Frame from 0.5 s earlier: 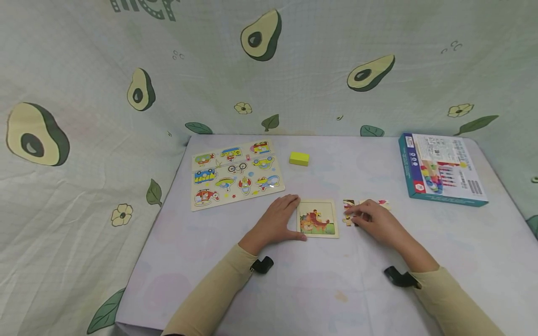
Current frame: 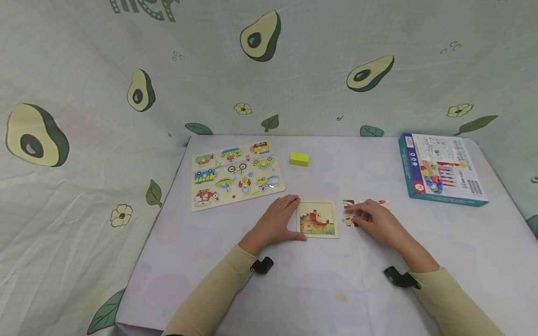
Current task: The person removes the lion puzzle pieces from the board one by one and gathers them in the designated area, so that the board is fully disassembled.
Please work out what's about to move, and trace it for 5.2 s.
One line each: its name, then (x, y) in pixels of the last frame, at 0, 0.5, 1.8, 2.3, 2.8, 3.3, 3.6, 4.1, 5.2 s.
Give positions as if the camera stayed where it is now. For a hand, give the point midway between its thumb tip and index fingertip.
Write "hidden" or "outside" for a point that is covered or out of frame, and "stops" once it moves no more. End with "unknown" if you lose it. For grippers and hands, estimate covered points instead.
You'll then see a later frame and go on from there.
lion puzzle center piece with red mane: (317, 218) (317, 218) (317, 218) (318, 218) (319, 217) (319, 217) (319, 216) (318, 216) (332, 215)
right hand: (354, 217) (345, 215) (317, 219) (318, 221) (317, 218) (319, 221) (318, 221) (319, 219) (335, 213)

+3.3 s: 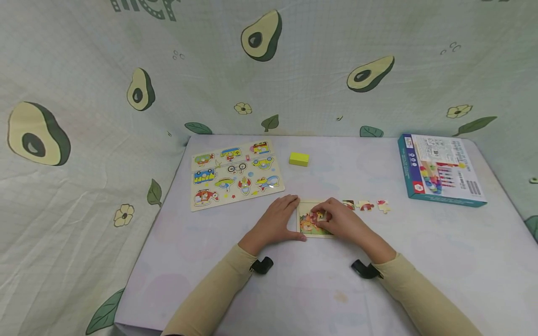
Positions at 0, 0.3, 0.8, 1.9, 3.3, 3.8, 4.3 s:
lion puzzle center piece with red mane: (319, 217) (319, 216) (318, 216) (332, 215) (369, 221) stops
right hand: (319, 221) (318, 221) (319, 219) (335, 213) (372, 217) stops

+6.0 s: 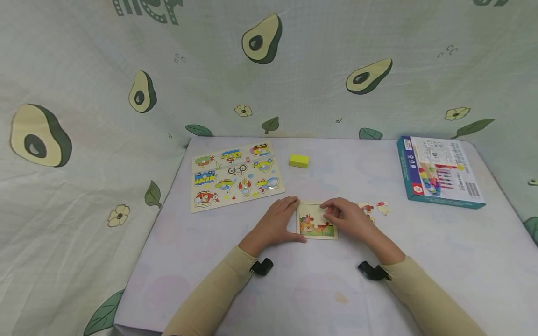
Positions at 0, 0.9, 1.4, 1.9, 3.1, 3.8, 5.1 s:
lion puzzle side piece with green foliage: (306, 220) (306, 220) (307, 218) (306, 217) (311, 216) (328, 216) (380, 221)
right hand: (326, 215) (308, 218) (307, 220) (307, 220) (312, 216) (332, 216) (384, 219)

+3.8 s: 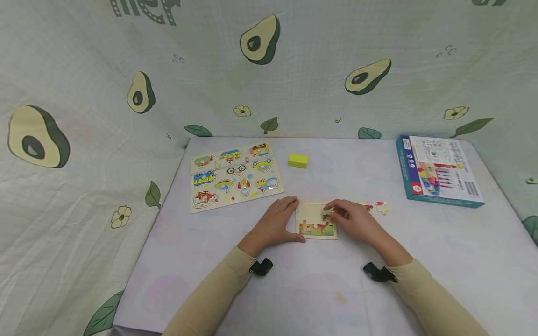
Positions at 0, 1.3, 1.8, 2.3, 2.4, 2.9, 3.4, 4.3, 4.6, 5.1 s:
lion puzzle side piece with green foliage: (327, 216) (379, 220) (384, 223) stops
right hand: (331, 216) (383, 219) (388, 222) (391, 222) (391, 222) (386, 220) (370, 218) (338, 218) (331, 222) (328, 226)

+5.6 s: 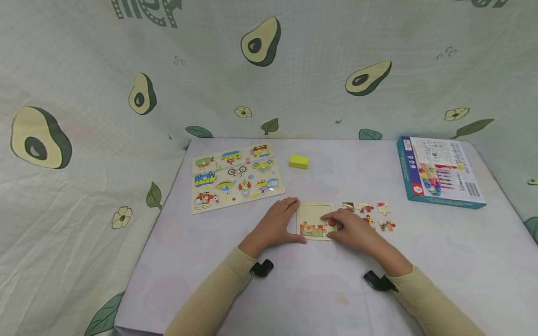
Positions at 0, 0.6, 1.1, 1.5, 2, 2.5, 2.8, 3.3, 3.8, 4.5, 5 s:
lion puzzle corner piece with grass and red mane: (329, 230) (330, 229) (330, 230) (331, 229) (345, 230) (351, 238) stops
right hand: (328, 231) (329, 234) (330, 231) (333, 230) (347, 231) (355, 238) (353, 239) (354, 239) (350, 235) (331, 227) (320, 230)

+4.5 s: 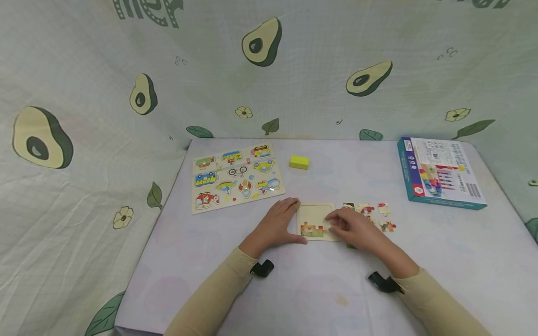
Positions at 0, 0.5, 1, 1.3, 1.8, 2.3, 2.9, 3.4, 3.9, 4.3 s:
lion puzzle edge piece with orange body and grass: (318, 231) (318, 231) (316, 231) (315, 229) (321, 229) (349, 229) (371, 240) (370, 241) stops
right hand: (332, 228) (320, 230) (319, 232) (319, 232) (326, 229) (355, 229) (377, 241) (377, 243) (375, 241) (364, 232)

